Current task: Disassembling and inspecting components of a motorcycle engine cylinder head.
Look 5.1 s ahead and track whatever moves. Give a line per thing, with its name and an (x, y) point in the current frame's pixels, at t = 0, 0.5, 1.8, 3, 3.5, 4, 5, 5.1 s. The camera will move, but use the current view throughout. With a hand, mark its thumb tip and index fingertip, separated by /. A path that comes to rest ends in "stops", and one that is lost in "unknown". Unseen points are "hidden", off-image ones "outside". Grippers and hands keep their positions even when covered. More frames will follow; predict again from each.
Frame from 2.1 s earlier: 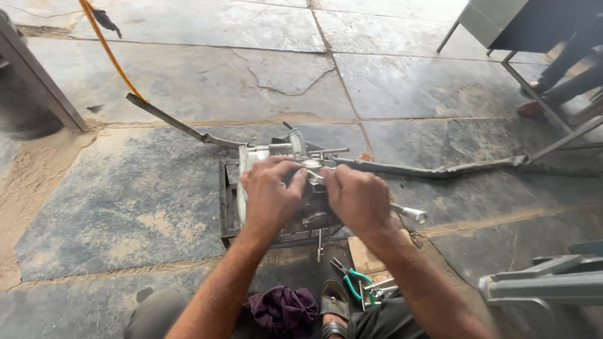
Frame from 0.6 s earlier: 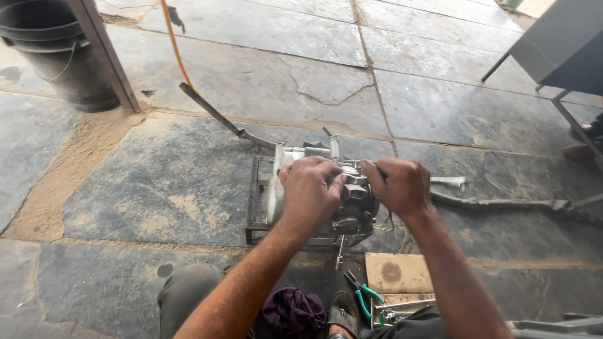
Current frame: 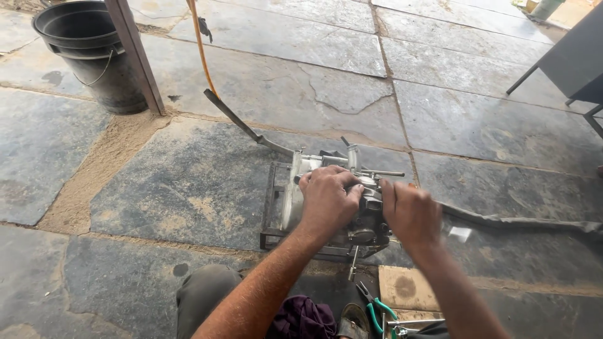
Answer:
long silver ring spanner: (411, 210) (401, 163) (417, 220) (405, 160) (423, 195) (410, 189) (406, 209) (414, 199)
right hand: (382, 179)/(392, 199) (368, 151)/(382, 165) (383, 193)/(393, 214) (362, 151)/(378, 167) (381, 169)/(394, 185) (375, 168)/(383, 183) (375, 180)/(383, 197) (376, 169)/(386, 186)

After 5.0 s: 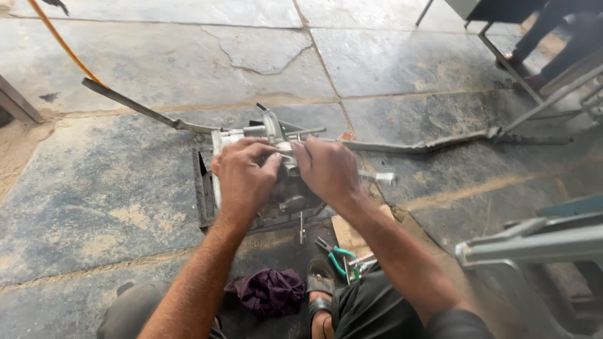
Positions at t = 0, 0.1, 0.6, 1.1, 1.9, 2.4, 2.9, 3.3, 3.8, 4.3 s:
long silver ring spanner: (334, 165) (339, 153) (322, 137) (329, 121) (338, 172) (330, 134) (344, 149) (349, 147) (319, 109) (349, 169)
left hand: (276, 160)/(274, 158) (276, 156)/(274, 155) (274, 159)/(271, 158) (279, 158)/(275, 157) (278, 160)/(271, 162) (281, 160)/(272, 160) (291, 156)/(284, 155) (291, 152)/(285, 149) (289, 154)/(282, 156) (291, 158)/(284, 156)
right hand: (295, 142)/(309, 158) (293, 130)/(309, 145) (283, 109)/(299, 125) (280, 106)/(298, 119) (298, 148)/(305, 166) (279, 123)/(299, 135) (300, 132)/(315, 145) (298, 135)/(317, 147) (276, 114)/(300, 123) (297, 146)/(311, 159)

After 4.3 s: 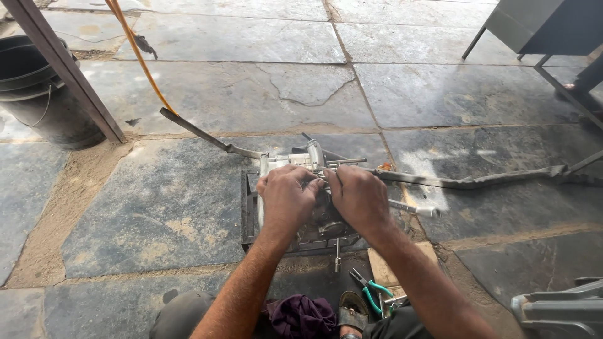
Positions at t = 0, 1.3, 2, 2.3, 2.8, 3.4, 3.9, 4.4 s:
long silver ring spanner: (375, 196) (373, 197) (364, 160) (360, 158) (368, 207) (354, 172) (368, 179) (363, 203)
left hand: (320, 183)/(314, 181) (318, 182)/(312, 184) (311, 187)/(306, 186) (306, 187)/(303, 185) (310, 188)/(308, 183) (307, 188)/(304, 187) (308, 185)/(303, 181) (304, 187)/(301, 185)
right hand: (326, 172)/(339, 184) (322, 179)/(334, 188) (315, 143)/(326, 153) (307, 143)/(320, 154) (317, 184)/(327, 189) (312, 150)/(322, 161) (314, 158)/(325, 165) (312, 174)/(322, 178)

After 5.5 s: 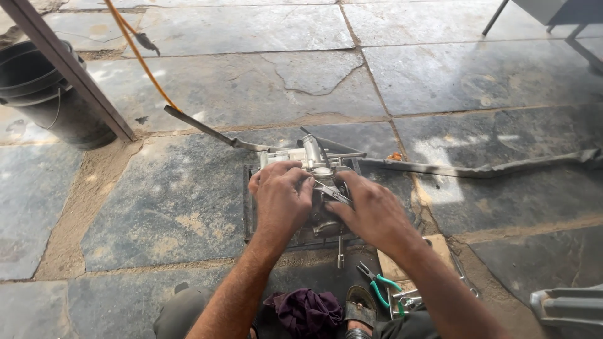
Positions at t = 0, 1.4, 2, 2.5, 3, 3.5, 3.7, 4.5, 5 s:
long silver ring spanner: (363, 209) (360, 213) (350, 143) (370, 202) (350, 142) (368, 206) (374, 179) (356, 216) (359, 152)
right hand: (331, 202)/(339, 175) (352, 212)/(350, 213) (334, 148)/(330, 150) (351, 200)/(351, 202) (339, 148)/(332, 152) (348, 204)/(348, 201) (351, 181)/(347, 181) (343, 210)/(344, 209) (343, 162)/(335, 163)

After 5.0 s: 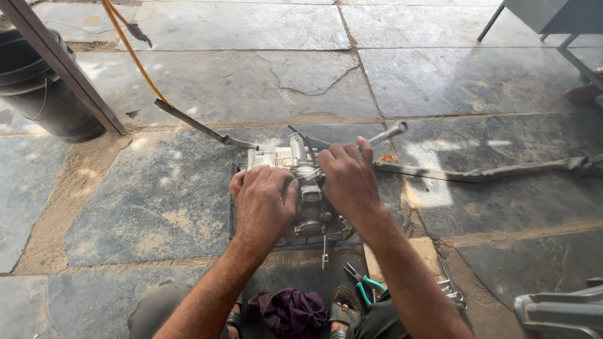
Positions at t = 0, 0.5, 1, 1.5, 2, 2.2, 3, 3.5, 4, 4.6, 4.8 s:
long silver ring spanner: (349, 153) (343, 217) (356, 161) (351, 199) (355, 170) (344, 154) (363, 184) (339, 144) (360, 182) (354, 162) (337, 148)
right hand: (333, 163)/(324, 164) (334, 216)/(331, 212) (339, 170)/(332, 168) (337, 198)/(334, 196) (335, 175)/(332, 176) (329, 159)/(321, 162) (341, 188)/(336, 186) (323, 154)/(316, 156) (332, 182)/(327, 184) (339, 170)/(330, 171) (325, 157)/(319, 158)

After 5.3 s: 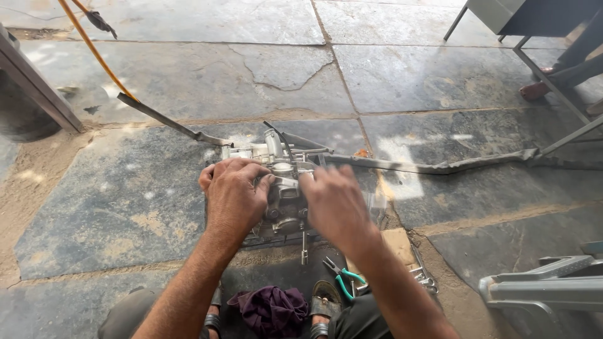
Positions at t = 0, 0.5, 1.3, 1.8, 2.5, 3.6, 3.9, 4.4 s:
long silver ring spanner: (328, 191) (337, 175) (326, 211) (331, 155) (329, 208) (318, 219) (339, 186) (322, 144)
right hand: (310, 185)/(306, 185) (316, 178)/(312, 179) (311, 207)/(310, 201) (311, 161)/(302, 163) (312, 202)/(307, 189) (308, 208)/(308, 206) (318, 186)/(316, 187) (313, 151)/(304, 153)

